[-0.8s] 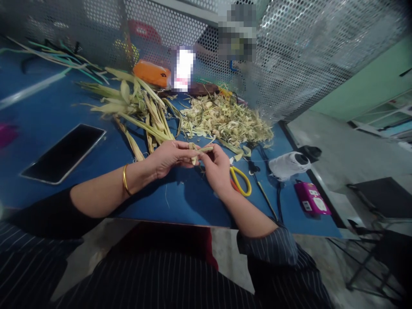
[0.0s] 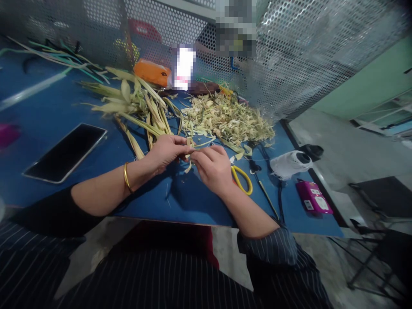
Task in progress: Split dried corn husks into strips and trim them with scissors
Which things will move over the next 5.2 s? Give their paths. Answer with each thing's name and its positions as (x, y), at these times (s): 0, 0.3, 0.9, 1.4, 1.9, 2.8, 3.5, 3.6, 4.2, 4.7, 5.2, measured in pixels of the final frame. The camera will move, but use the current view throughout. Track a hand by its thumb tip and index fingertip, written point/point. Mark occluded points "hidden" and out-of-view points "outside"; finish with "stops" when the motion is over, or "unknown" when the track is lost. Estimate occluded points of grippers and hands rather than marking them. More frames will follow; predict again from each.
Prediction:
thin split corn husk strip: (192, 152) (198, 153) (197, 146) (194, 148) (195, 148) (199, 150) (200, 158) (202, 159) (205, 166) (201, 169) (197, 160)
left hand: (198, 150)/(191, 153) (201, 156)/(200, 162) (198, 145)/(195, 148) (200, 144)/(196, 147) (200, 146)/(195, 147) (199, 152)/(198, 151) (198, 158)/(201, 160) (199, 159)/(201, 162) (205, 171)/(206, 174) (209, 176)/(201, 180) (207, 165)/(199, 169)
right hand: (195, 158)/(190, 161) (206, 150)/(205, 154) (210, 147)/(211, 144) (194, 157)/(195, 162) (206, 147)/(204, 149) (203, 153)/(204, 157) (200, 153)/(200, 156) (203, 149)/(202, 157) (207, 144)/(208, 152) stops

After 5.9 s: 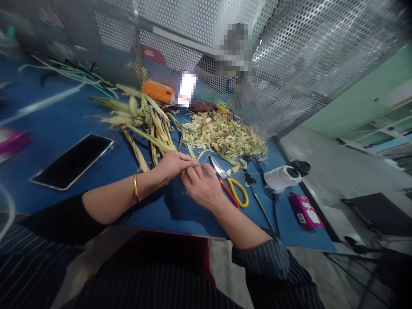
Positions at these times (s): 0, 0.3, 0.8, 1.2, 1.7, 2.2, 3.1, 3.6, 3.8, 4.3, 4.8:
thin split corn husk strip: (196, 160) (193, 164) (194, 161) (194, 161) (197, 161) (199, 172) (201, 178) (196, 161) (198, 159) (195, 162) (193, 162)
left hand: (202, 166)/(198, 167) (203, 162)/(196, 167) (202, 162)/(199, 158) (200, 160)/(197, 156) (205, 162)/(198, 161) (207, 171)/(196, 178) (206, 179)/(198, 186) (200, 160)/(200, 161) (202, 164)/(198, 164) (203, 161)/(199, 160) (200, 156)/(197, 155)
right hand: (187, 176)/(185, 172) (185, 182)/(181, 179) (188, 179)/(186, 179) (196, 166)/(200, 166) (199, 164)/(203, 178) (203, 159)/(206, 169) (203, 161)/(207, 169) (205, 170)/(198, 163) (195, 175)/(187, 169) (194, 176)/(191, 176) (194, 178)/(189, 169)

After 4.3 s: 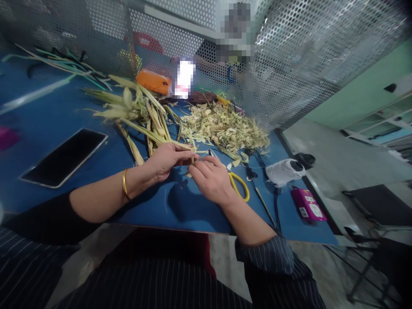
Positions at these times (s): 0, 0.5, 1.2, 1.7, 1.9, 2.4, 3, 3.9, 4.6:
thin split corn husk strip: (193, 157) (191, 157) (195, 155) (199, 162) (200, 165) (199, 175) (200, 171) (196, 157) (195, 160)
left hand: (202, 155)/(197, 155) (198, 150)/(196, 150) (204, 158)/(202, 155) (200, 167)/(200, 166) (205, 163)/(198, 173) (206, 176)/(198, 181) (207, 171)/(199, 180) (203, 159)/(197, 164) (202, 162)/(197, 161)
right hand: (193, 172)/(189, 171) (192, 173)/(186, 164) (199, 161)/(200, 170) (205, 155)/(204, 164) (203, 153)/(205, 163) (201, 157)/(203, 147) (207, 153)/(206, 158) (192, 174)/(186, 168) (195, 176)/(187, 176)

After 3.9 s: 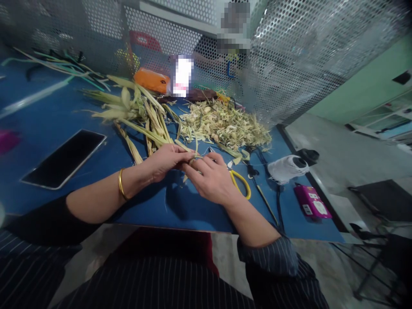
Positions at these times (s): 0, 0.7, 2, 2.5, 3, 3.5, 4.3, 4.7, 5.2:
thin split corn husk strip: (194, 155) (193, 159) (192, 155) (195, 156) (196, 156) (190, 148) (198, 161) (203, 171) (203, 171)
wide pale corn husk piece: hidden hidden hidden hidden hidden hidden hidden (237, 140) (256, 143)
left hand: (202, 157)/(196, 162) (200, 160)/(196, 159) (199, 155)/(196, 155) (201, 154)/(200, 154) (200, 155)/(198, 156) (196, 146)/(192, 146) (185, 157)/(200, 156) (230, 144)/(224, 144) (233, 141)/(230, 144)
right hand: (191, 172)/(185, 167) (194, 175)/(186, 175) (199, 162)/(198, 165) (201, 157)/(200, 153) (211, 151)/(208, 151) (208, 151)/(207, 145) (246, 153)/(241, 153) (235, 146)/(235, 149) (252, 151)/(250, 152)

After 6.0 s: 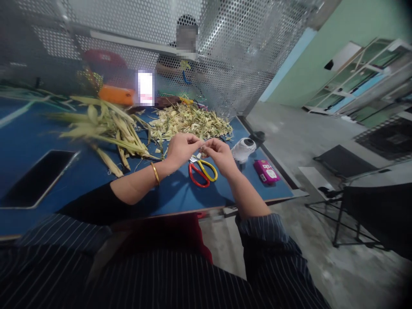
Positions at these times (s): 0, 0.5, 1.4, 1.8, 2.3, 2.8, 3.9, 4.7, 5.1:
scissors with red and yellow handles: (200, 168) (200, 168) (200, 168) (200, 168) (200, 168) (200, 168) (184, 173) stops
wide pale corn husk piece: (202, 146) (179, 159) (177, 162) (177, 165) (176, 162) (177, 161) (167, 151) (171, 153) (170, 152)
left hand: (204, 142)/(201, 147) (176, 151)/(174, 154) (176, 168)/(177, 165) (176, 168)/(177, 171) (176, 163)/(175, 168) (175, 163)/(176, 166) (167, 152)/(167, 156) (171, 154)/(169, 159) (171, 155)/(169, 159)
right hand: (202, 148)/(204, 149) (185, 166)/(188, 168) (182, 163)/(181, 166) (185, 161)/(184, 166) (188, 161)/(179, 159) (184, 162)/(184, 159) (185, 185)/(188, 169) (187, 178)/(190, 168) (186, 177)/(190, 170)

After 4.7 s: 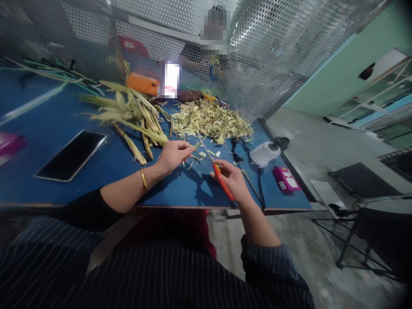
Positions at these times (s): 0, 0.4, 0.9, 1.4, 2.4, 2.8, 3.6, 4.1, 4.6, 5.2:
scissors with red and yellow handles: (216, 170) (216, 169) (215, 164) (210, 165) stops
wide pale corn husk piece: (196, 147) (195, 146) (192, 140) (191, 141) (187, 139) (182, 136) (179, 139) (183, 140) (180, 135) (183, 139)
left hand: (196, 148)/(193, 153) (196, 149)/(193, 153) (192, 143)/(191, 147) (187, 141)/(188, 141) (187, 135)/(186, 141) (181, 132)/(179, 136) (179, 135)/(177, 139) (184, 137)/(181, 141) (181, 134)/(180, 138) (185, 139)/(185, 142)
right hand: (209, 175)/(211, 165) (209, 173)/(211, 166) (210, 158)/(214, 156) (195, 139)/(198, 139) (191, 142)/(192, 139) (187, 146)/(190, 139) (186, 148)/(182, 147) (183, 151)/(180, 154) (206, 138)/(205, 130) (184, 153)/(179, 157)

